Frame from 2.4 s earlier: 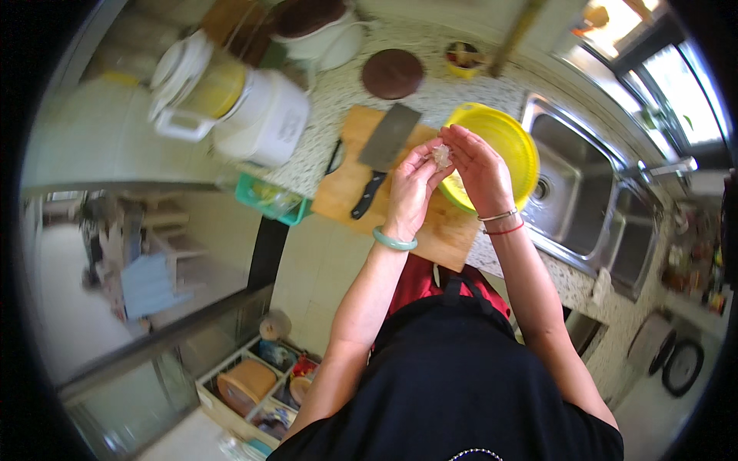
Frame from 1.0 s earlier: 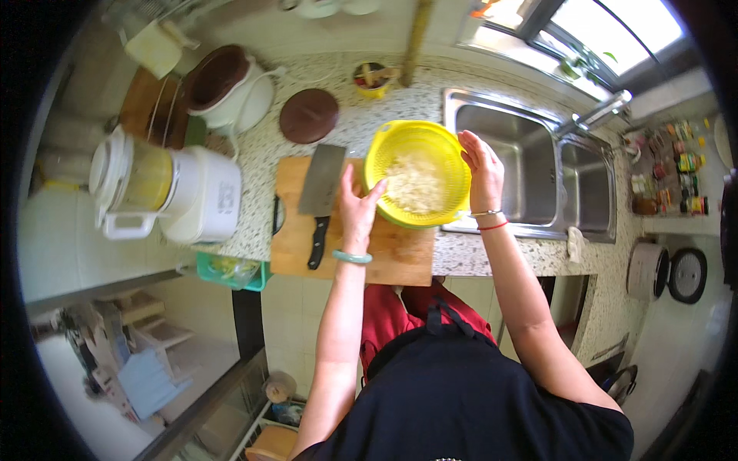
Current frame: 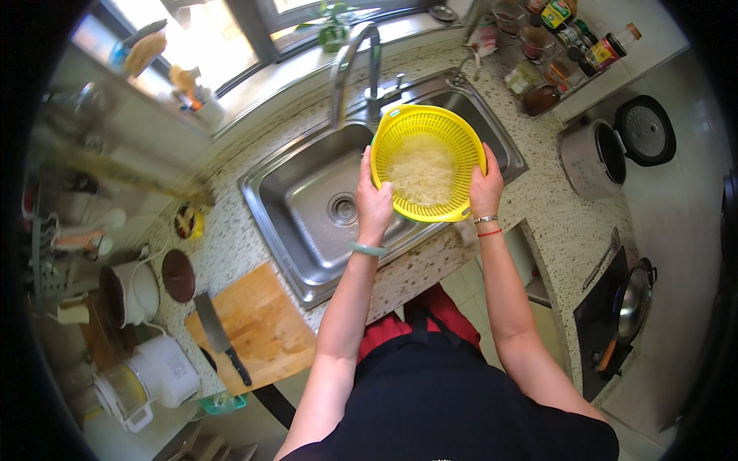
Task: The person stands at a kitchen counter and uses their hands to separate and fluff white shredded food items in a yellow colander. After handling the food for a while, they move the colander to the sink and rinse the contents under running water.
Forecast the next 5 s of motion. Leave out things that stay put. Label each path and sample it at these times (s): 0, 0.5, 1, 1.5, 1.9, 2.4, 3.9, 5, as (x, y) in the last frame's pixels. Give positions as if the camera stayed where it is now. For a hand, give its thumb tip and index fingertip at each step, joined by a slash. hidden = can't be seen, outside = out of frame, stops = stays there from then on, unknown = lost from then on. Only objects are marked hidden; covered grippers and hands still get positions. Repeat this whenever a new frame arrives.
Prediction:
yellow colander: (428, 163) (439, 156) (442, 160) (379, 183) (354, 182) (357, 172) stops
white shredded food: (422, 172) (440, 158) (441, 160) (380, 182) (352, 184) (336, 170) (338, 190) (337, 185)
left hand: (384, 184)/(369, 148) (409, 164)/(402, 147) (409, 168)/(404, 149) (357, 214)/(341, 193) (335, 219)/(315, 198) (337, 205)/(314, 184) stops
right hand: (478, 164)/(483, 145) (473, 156)/(474, 146) (472, 164)/(475, 156) (423, 140)/(425, 145) (400, 78)/(396, 93) (342, 192)/(329, 170) (343, 193)/(344, 185) (341, 175)/(339, 162)

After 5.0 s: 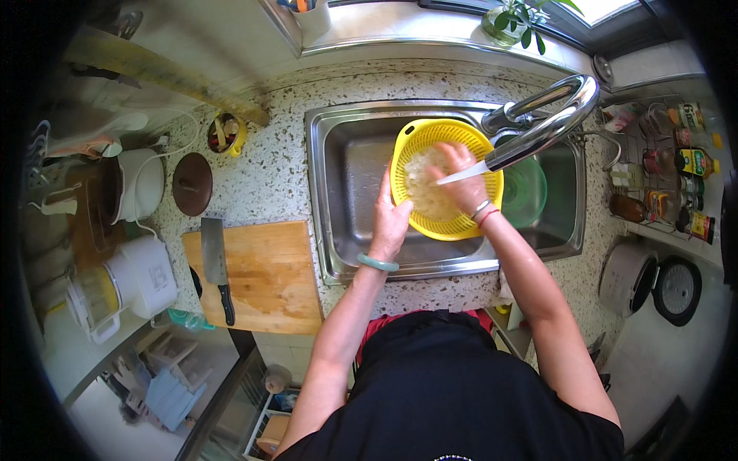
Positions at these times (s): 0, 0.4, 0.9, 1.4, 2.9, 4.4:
right hand: (432, 170)/(436, 154) (425, 173)/(428, 177) (417, 203)/(423, 182) (439, 166)/(444, 154) (436, 167)/(433, 180) (424, 182)/(428, 178)

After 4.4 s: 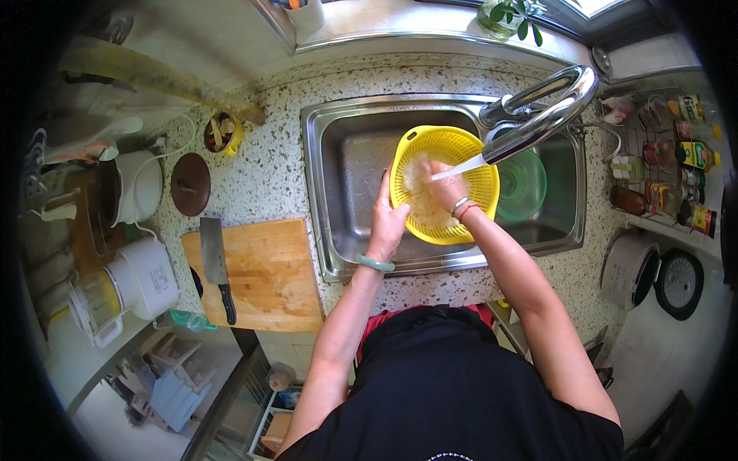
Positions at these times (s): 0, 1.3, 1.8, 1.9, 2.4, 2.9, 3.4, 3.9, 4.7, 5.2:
yellow colander: (444, 184) (444, 174) (439, 179) (441, 179) (456, 189) (455, 197) (439, 189) (426, 176) (423, 166) (433, 169)
white shredded food: (426, 190) (421, 182) (422, 184) (429, 181) (463, 189) (460, 195) (440, 192) (413, 170) (422, 167) (432, 169)
left hand: (408, 206)/(394, 165) (409, 197)/(392, 158) (405, 203)/(390, 164) (406, 204)/(392, 166) (414, 198)/(397, 154) (411, 207)/(411, 169) (403, 205)/(387, 163) (393, 206)/(375, 173) (401, 206)/(375, 175) (407, 203)/(392, 177)
right hand: (422, 177)/(426, 173) (444, 137)/(425, 144) (439, 156)/(427, 153) (443, 168)/(437, 159) (415, 186)/(417, 165) (409, 171)/(412, 170) (468, 158)/(463, 144) (417, 198)/(418, 171) (465, 165)/(458, 152) (542, 135)/(539, 125)

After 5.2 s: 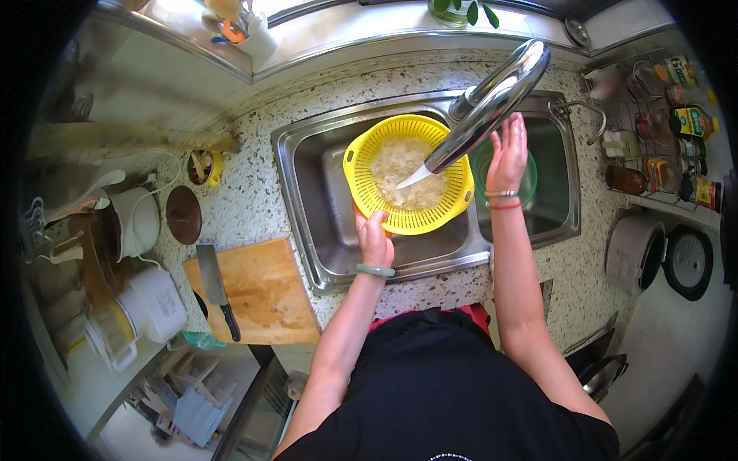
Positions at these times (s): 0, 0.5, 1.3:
yellow colander: (408, 174) (412, 166) (482, 178)
white shredded food: (407, 174) (412, 167) (478, 176)
left hand: (385, 212)/(367, 187) (384, 195)/(369, 179) (448, 194)/(434, 171)
right hand: (518, 124)/(516, 113) (528, 99)/(520, 86) (528, 188)/(521, 186)

